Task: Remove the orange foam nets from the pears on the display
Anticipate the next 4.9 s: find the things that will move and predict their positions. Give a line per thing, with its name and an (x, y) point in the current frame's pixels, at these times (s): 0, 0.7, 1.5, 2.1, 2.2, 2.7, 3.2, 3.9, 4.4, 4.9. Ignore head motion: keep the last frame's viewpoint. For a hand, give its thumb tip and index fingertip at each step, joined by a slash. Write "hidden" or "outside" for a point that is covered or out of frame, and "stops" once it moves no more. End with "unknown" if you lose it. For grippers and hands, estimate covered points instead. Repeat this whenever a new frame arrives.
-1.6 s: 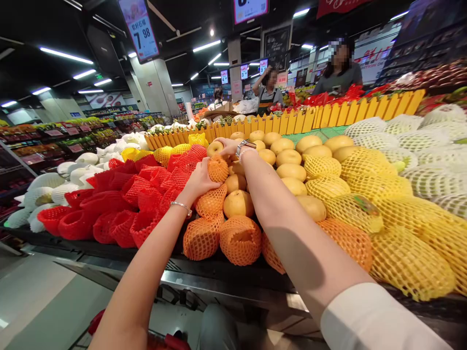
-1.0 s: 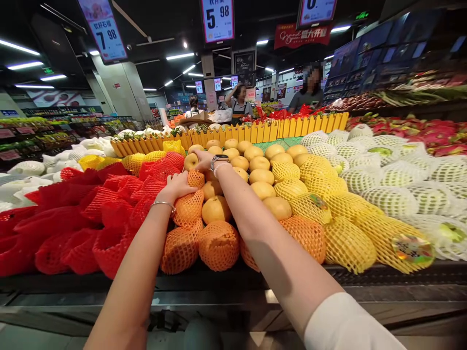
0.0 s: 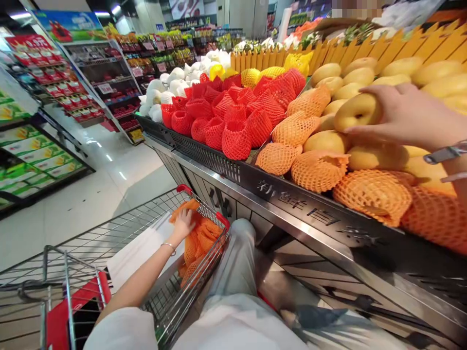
round golden pear: (358, 116) (374, 115) (387, 112) stops
orange foam net: (184, 211) (211, 228) (302, 255) (296, 265) (286, 259) (296, 246) (307, 249) (298, 262) (304, 254) (303, 252)
left hand: (193, 219)/(194, 211) (211, 220)/(210, 219) (295, 223)/(302, 238) (299, 230)/(287, 229) (299, 229)/(288, 228) (287, 233)/(282, 229) (283, 234)/(297, 225) unknown
right hand: (338, 129)/(360, 91) (363, 128)/(409, 79) (341, 252)/(340, 254) (320, 253)/(310, 246) (304, 262)/(296, 251) (316, 256)/(313, 253) (337, 265)/(349, 255) (334, 275)/(316, 244) (342, 266)/(333, 267) (302, 260)/(299, 262)

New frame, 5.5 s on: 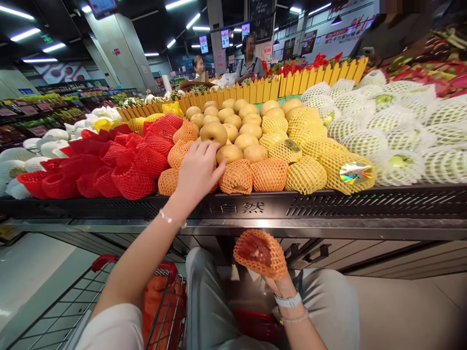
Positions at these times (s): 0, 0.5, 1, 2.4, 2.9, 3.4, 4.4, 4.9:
round golden pear: (213, 135) (214, 138) (200, 138) (225, 245) (228, 245) (227, 272) (242, 257) (240, 256)
orange foam net: (260, 254) (266, 254) (254, 253) (233, 253) (236, 248) (241, 270) (244, 254) (240, 255)
left hand: (225, 160)/(221, 149) (226, 137)/(209, 125) (212, 151)/(197, 123) (219, 242)/(221, 231) (225, 246)/(226, 232) (225, 240)/(232, 249) (219, 249)/(215, 253) (225, 262)/(228, 257)
right hand: (271, 247)/(253, 235) (275, 251)/(264, 238) (263, 250)/(252, 238) unknown

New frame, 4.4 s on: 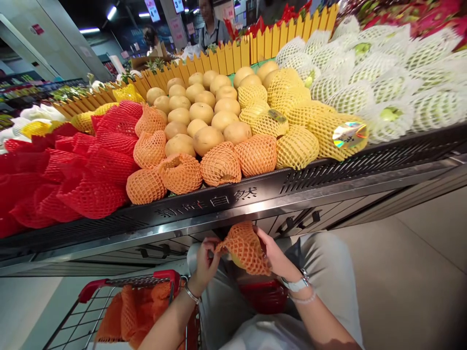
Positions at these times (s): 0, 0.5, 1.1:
left hand: (218, 247)/(214, 252) (226, 260)/(228, 255) (215, 243)/(211, 230)
right hand: (246, 256)/(240, 226) (243, 261)/(239, 227) (251, 238)/(243, 228)

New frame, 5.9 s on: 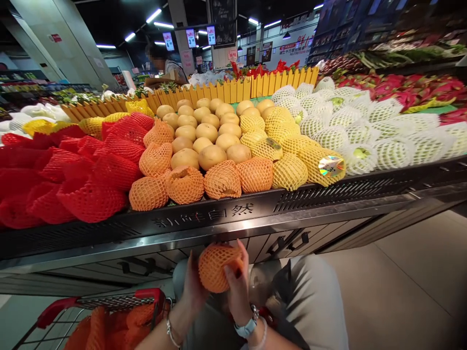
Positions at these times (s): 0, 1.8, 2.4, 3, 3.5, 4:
round golden pear: (217, 267) (211, 260) (213, 257) (217, 254) (202, 251) (208, 258)
orange foam net: (218, 267) (212, 260) (214, 256) (217, 252) (202, 251) (208, 258)
left hand: (198, 248)/(213, 247) (189, 248)/(203, 242) unknown
right hand: (228, 264)/(240, 241) (216, 268)/(228, 246) (207, 301)/(214, 277) (211, 292)/(232, 257) (212, 276)/(201, 260) (208, 279)/(197, 260)

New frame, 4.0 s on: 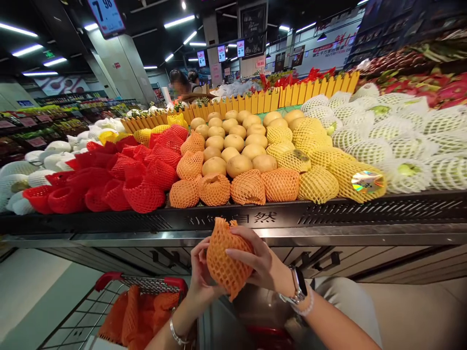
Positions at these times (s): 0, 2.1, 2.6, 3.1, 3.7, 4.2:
round golden pear: (229, 258) (147, 135) (198, 131) (199, 136) stops
orange foam net: (229, 258) (148, 135) (198, 131) (199, 136) stops
round golden pear: hidden (197, 126) (242, 84) (266, 129) (237, 138) (239, 149)
left hand: (222, 291)/(207, 246) (153, 137)/(134, 113) (198, 125)/(200, 124) (203, 121)/(196, 116) (157, 246)/(163, 235) unknown
right hand: (232, 273)/(225, 253) (193, 135)/(191, 129) (243, 89)/(238, 69) (278, 125)/(261, 120) (237, 146)/(225, 143) (241, 161)/(227, 146)

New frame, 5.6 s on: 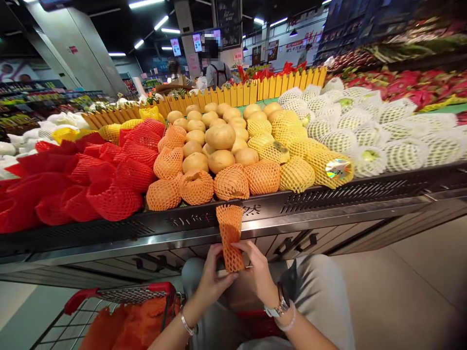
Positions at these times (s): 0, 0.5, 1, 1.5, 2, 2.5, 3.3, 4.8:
orange foam net: (231, 237) (238, 252) (245, 258) (241, 263) (242, 266) (240, 260) (245, 270) (227, 260)
left hand: (233, 273)/(228, 251) (225, 252)/(225, 250) (235, 266)/(235, 242) (231, 255)/(233, 246) (229, 252)/(228, 253) (221, 245)/(221, 239) unknown
right hand: (236, 262)/(230, 247) (252, 249)/(251, 247) (257, 252)/(250, 243) (249, 257)/(241, 248) (247, 253)/(248, 258) (252, 246)/(241, 247) (257, 253)/(255, 252) (238, 261)/(231, 259)

